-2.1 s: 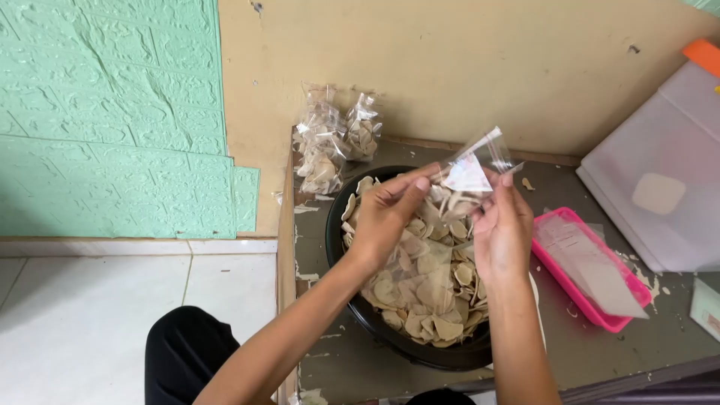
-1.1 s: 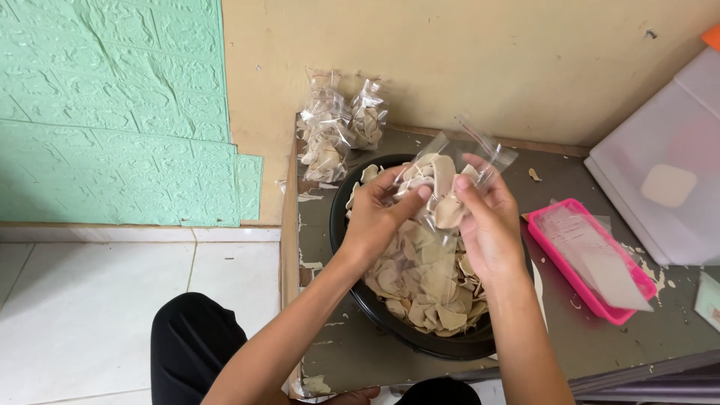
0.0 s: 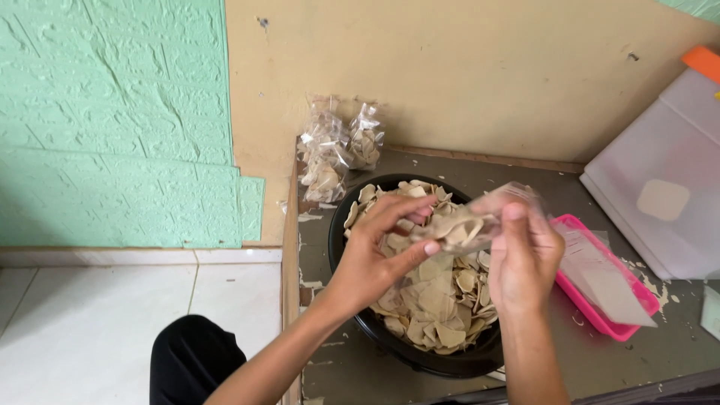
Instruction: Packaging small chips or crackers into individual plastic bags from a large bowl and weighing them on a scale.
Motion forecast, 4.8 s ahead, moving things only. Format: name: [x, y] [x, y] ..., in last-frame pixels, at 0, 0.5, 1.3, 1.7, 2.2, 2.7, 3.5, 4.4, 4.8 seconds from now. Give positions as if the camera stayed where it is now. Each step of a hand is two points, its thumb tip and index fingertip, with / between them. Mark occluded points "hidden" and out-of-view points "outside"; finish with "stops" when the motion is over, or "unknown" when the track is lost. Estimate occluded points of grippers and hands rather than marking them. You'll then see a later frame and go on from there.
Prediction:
clear plastic bag of crackers: [464, 227] [432, 204] [443, 229] [431, 237] [430, 220] [428, 226] [551, 285] [541, 277] [541, 277]
left hand: [438, 247]/[435, 199] [411, 228]/[409, 205] [432, 260]/[430, 228] [426, 248]/[417, 215] [394, 214]/[396, 205] [394, 223]/[404, 222] [395, 230]/[399, 215] [393, 239]/[403, 230] [393, 240]/[405, 236]
right hand: [512, 206]/[489, 205] [448, 231]/[455, 186] [441, 248]/[446, 203] [464, 220]/[458, 208] [498, 216]/[506, 203] [463, 211]/[452, 212] [577, 284]/[576, 279] [601, 355]/[590, 348] [607, 317]/[595, 308]

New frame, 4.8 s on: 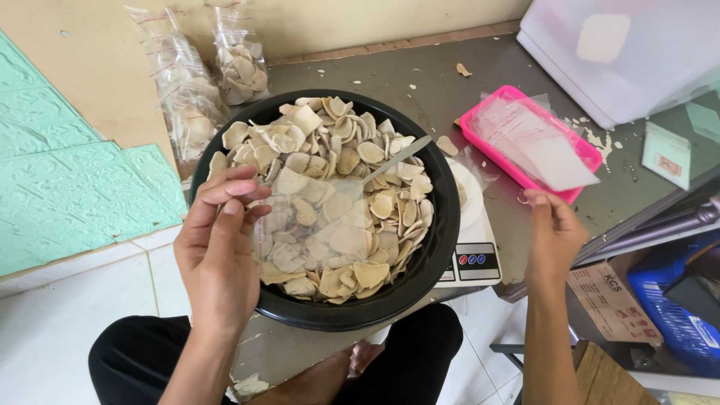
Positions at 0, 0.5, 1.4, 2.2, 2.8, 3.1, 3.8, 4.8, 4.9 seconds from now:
metal spoon: [394, 161] [401, 143] [413, 115] [488, 145] [540, 166] [525, 169] [522, 173] [521, 174] [529, 169]
left hand: [235, 201]/[252, 190] [222, 206]/[239, 189] [203, 206]/[234, 192] [202, 211]/[236, 197] [219, 207]/[240, 193] stops
right hand: [541, 200]/[528, 194] [383, 184]/[370, 172] [345, 135]/[404, 126] [362, 134]/[402, 148] [494, 151]/[542, 167] [482, 159]/[526, 176] [472, 163]/[517, 177] [522, 168]/[526, 186] [535, 165]/[541, 181]

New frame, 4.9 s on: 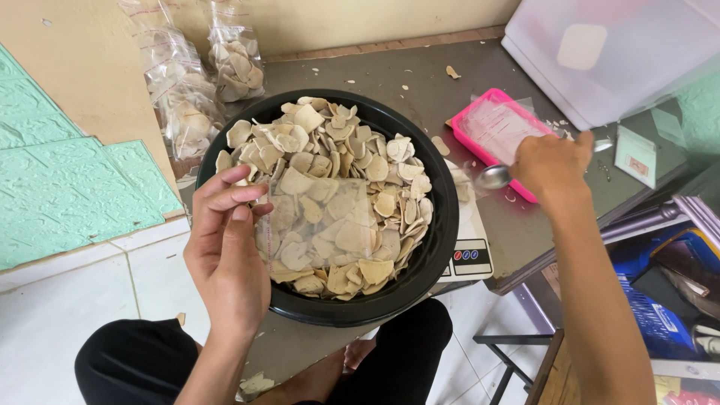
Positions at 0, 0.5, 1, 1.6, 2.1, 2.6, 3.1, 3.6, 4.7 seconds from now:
clear plastic bag of crackers: [462, 183] [462, 183] [462, 183] [461, 179] [499, 146] [363, 127] [339, 90] [320, 86] [340, 75]
metal spoon: [520, 169] [424, 166] [395, 209] stops
left hand: [241, 207]/[258, 194] [236, 203]/[253, 192] [236, 205]/[254, 194] [239, 204]/[257, 194] [322, 190]/[335, 161] [359, 96]/[380, 104] [315, 56]/[333, 78] [265, 28]/[309, 27] [341, 97]/[326, 50]
right hand: [527, 165]/[532, 180] [436, 172]/[427, 172] [470, 152]/[458, 154] [465, 177]/[467, 189] [545, 130]/[532, 132] [412, 75]/[395, 54] [369, 66]/[364, 66] [367, 66]/[361, 51] [351, 88]/[356, 61]

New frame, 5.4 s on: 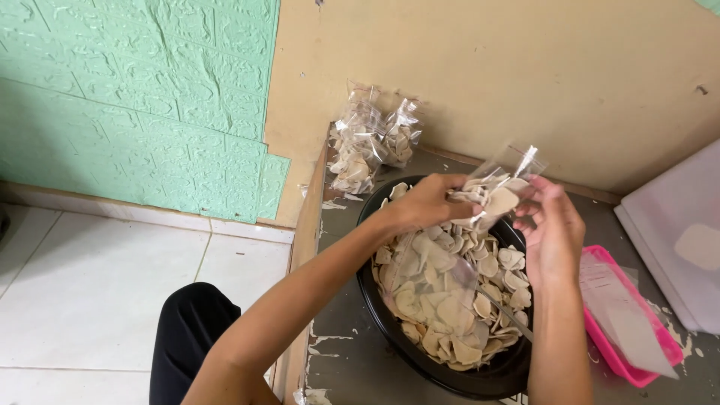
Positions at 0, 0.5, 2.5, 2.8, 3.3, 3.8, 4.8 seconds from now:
clear plastic bag of crackers: [491, 197] [424, 161] [405, 149] stops
clear plastic bag: [430, 276] [430, 276] [430, 276] [430, 276] [436, 254] [472, 222] [462, 214]
left hand: [483, 217]/[478, 204] [413, 161]/[418, 167] [124, 340]/[125, 322] [213, 271]/[220, 259] [415, 246]/[399, 232] [444, 230]/[424, 219] [477, 245]/[465, 243]
right hand: [556, 184]/[534, 177] [474, 140]/[470, 126] [501, 153]/[498, 150] [565, 233]/[556, 224] [458, 250]/[458, 249] [518, 231]/[507, 228] [501, 242]/[514, 235]

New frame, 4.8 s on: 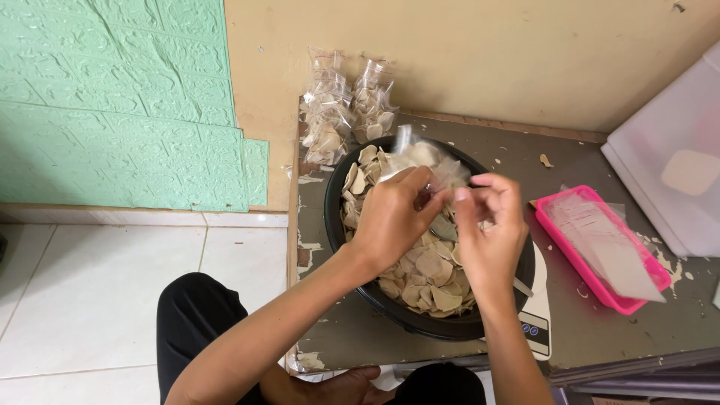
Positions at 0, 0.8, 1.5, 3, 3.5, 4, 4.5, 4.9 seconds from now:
clear plastic bag: [425, 169] [455, 163] [430, 201] [378, 173] [377, 173] [377, 176] [378, 174] [383, 179]
metal spoon: [495, 268] [495, 268] [495, 268] [470, 244] [471, 229] [477, 221] [494, 219] [484, 201]
left hand: [442, 197]/[430, 197] [449, 212]/[467, 182] [426, 169]/[442, 141] [375, 144]/[386, 134] [364, 137]/[370, 127] [367, 140]/[373, 133] [372, 138]/[380, 136] [379, 144]/[384, 138]
right hand: [463, 190]/[475, 182] [463, 223]/[472, 176] [432, 244]/[418, 196] [478, 261]/[482, 251] [480, 240]/[477, 243] [413, 213]/[435, 229] [446, 203]/[463, 220] [456, 197]/[460, 210]

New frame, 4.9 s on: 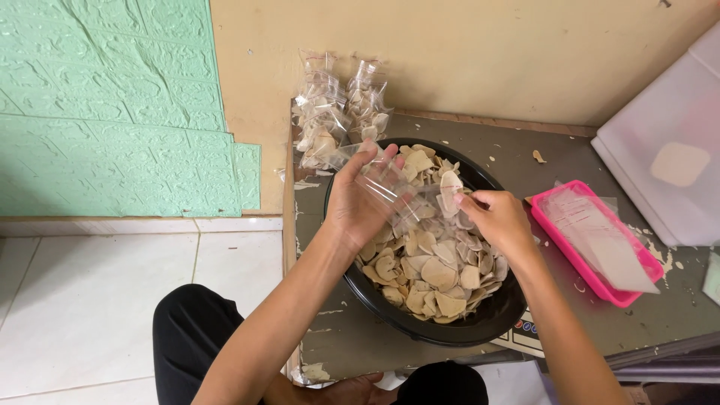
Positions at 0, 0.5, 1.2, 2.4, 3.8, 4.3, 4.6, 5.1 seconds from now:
clear plastic bag: [382, 186] [376, 185] [383, 181] [374, 186] [380, 194] [385, 191] [392, 183] [397, 178]
metal spoon: [484, 202] [477, 200] [519, 194] [517, 194] [490, 211] [498, 197] [528, 189] [490, 214]
left hand: [378, 151]/[381, 143] [376, 151]/[372, 143] [369, 143]/[387, 140] [356, 147]/[358, 133] [364, 153]/[370, 140] [364, 148]/[369, 136] [373, 144]/[378, 137] [381, 146]/[365, 133]
right hand: [455, 200]/[460, 212] [469, 202]/[463, 206] [514, 196]/[506, 196] [545, 206]/[532, 214] [426, 215]/[455, 214] [459, 198]/[486, 217] [483, 185]/[544, 204] [440, 218]/[506, 220]

